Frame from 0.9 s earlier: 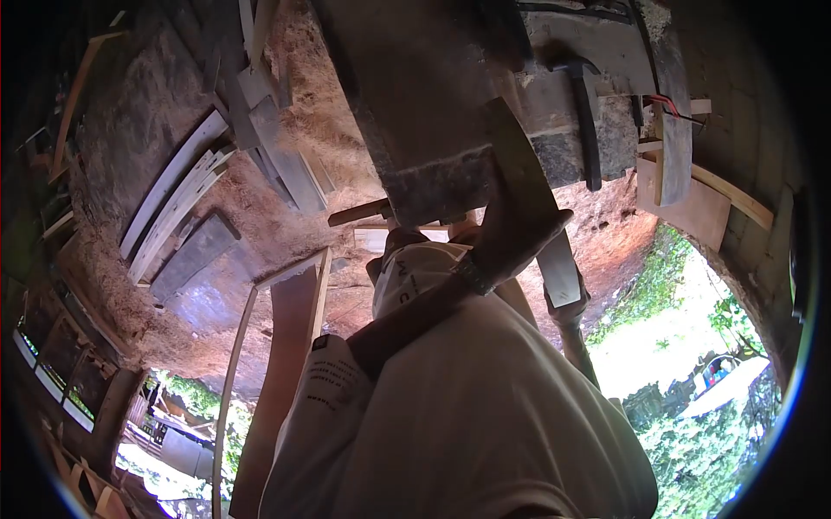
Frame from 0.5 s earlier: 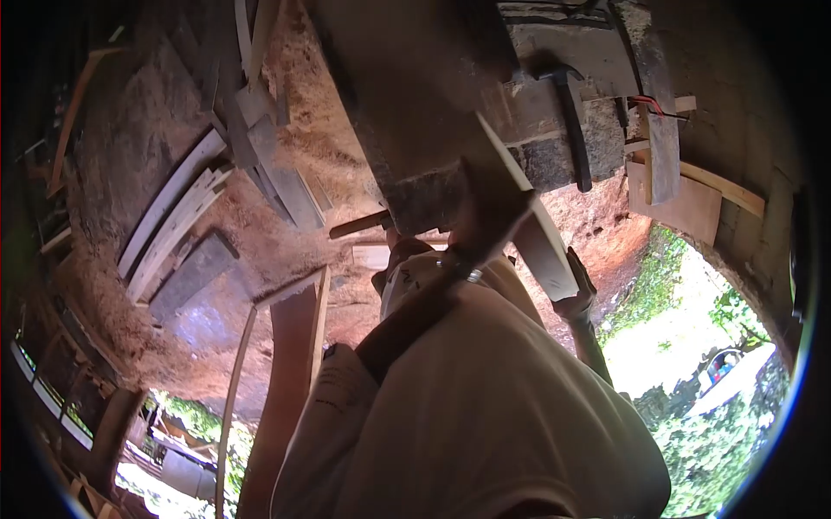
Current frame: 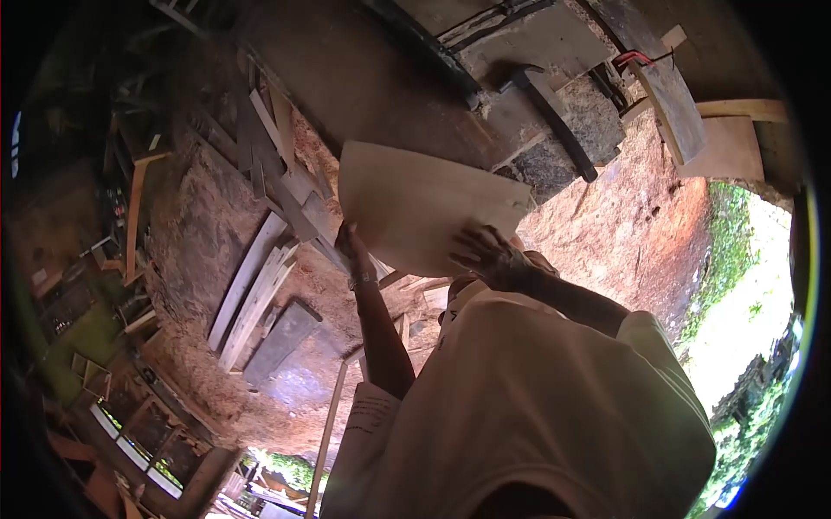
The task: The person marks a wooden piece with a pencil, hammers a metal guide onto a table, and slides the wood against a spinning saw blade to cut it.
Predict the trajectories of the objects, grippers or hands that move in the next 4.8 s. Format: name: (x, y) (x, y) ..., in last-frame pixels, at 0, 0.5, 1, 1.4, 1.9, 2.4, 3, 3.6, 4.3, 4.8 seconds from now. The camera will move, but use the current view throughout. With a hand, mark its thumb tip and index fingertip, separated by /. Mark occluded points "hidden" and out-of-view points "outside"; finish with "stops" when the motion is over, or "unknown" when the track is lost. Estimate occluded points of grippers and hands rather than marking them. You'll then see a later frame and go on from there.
claw hammer with black handle: (552, 117) (553, 112) (524, 85) (532, 79) (506, 60) (459, 8) (452, 16) (463, 8) (447, 8) (463, 24)
left hand: (349, 221)/(351, 216) (481, 96)/(451, 85) (480, 109)/(444, 84) (478, 106)/(444, 84) (473, 96)/(450, 95) (488, 110)/(455, 103) (475, 94)/(453, 99) (474, 92)/(454, 99) (478, 96)/(458, 98) (479, 98)/(454, 100)
right hand: (478, 263)/(460, 245) (543, 101)/(545, 93) (504, 68)/(505, 72) (516, 62)/(515, 65) (487, 45)/(485, 41) outside outside outside outside (441, 14)/outside

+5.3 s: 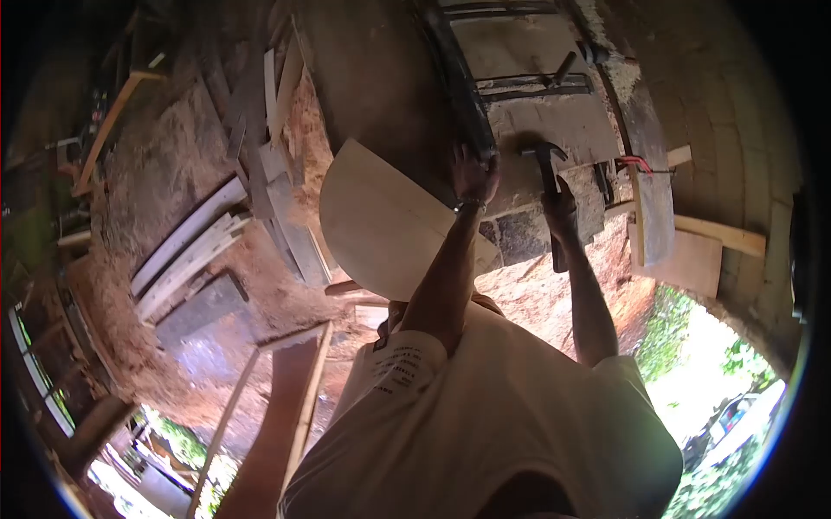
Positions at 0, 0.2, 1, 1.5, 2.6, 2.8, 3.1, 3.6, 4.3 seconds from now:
semicircular wooden board: (393, 227) (393, 227) (397, 228) (454, 222) (484, 167) (486, 167) (485, 163) (485, 160) (484, 154)
claw hammer with black handle: (552, 197) (553, 185) (542, 177) stops
left hand: (492, 155)/(469, 141) (483, 154)/(478, 140) (338, 229)/(335, 239) (410, 199)/(400, 178) (459, 171)/(445, 123) (458, 178)/(448, 128) (457, 175)/(449, 124) (456, 167)/(446, 122) (454, 164)/(441, 119)
right hand: (544, 192)/(550, 176) (543, 177)/(546, 165) (408, 318)/(416, 279) (475, 290)/(498, 258) (488, 222)/(506, 191) (491, 221)/(508, 190) (490, 218)/(507, 190) (490, 218)/(507, 190) (482, 220)/(515, 192)

